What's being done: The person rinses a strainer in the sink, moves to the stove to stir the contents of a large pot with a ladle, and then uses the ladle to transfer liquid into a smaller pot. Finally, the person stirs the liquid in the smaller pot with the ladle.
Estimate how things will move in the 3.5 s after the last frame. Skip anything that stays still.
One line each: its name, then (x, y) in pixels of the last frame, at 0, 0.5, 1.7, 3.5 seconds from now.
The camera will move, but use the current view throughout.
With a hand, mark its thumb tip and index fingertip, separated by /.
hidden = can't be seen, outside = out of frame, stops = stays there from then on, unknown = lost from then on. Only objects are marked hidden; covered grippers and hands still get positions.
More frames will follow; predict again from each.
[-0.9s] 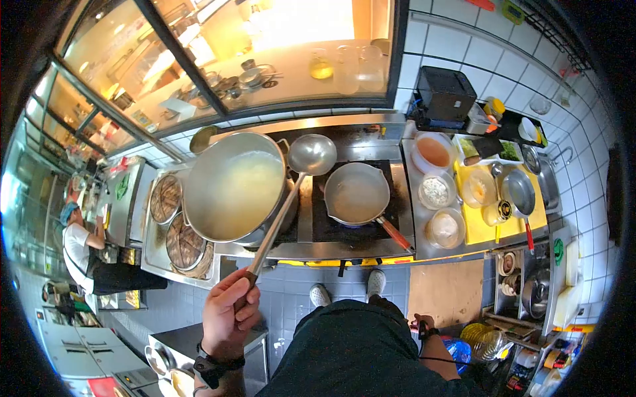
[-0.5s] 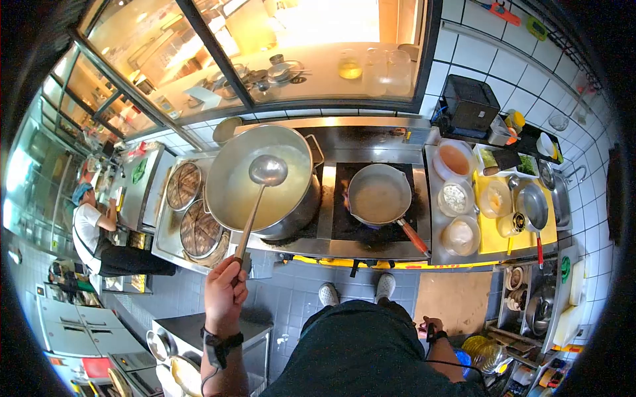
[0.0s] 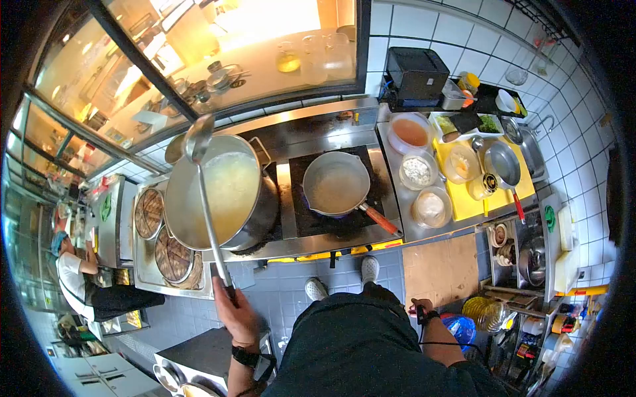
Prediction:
long-handled steel ladle: (206, 201) (317, 204) (348, 212) (372, 207)
left hand: (235, 287)/(214, 276) (303, 272)/(296, 254) (331, 272)/(332, 269) (379, 273)/(374, 266)
right hand: (412, 298)/(411, 305) (417, 299)/(417, 303) (451, 288)/(447, 291) (521, 226)/(513, 228)

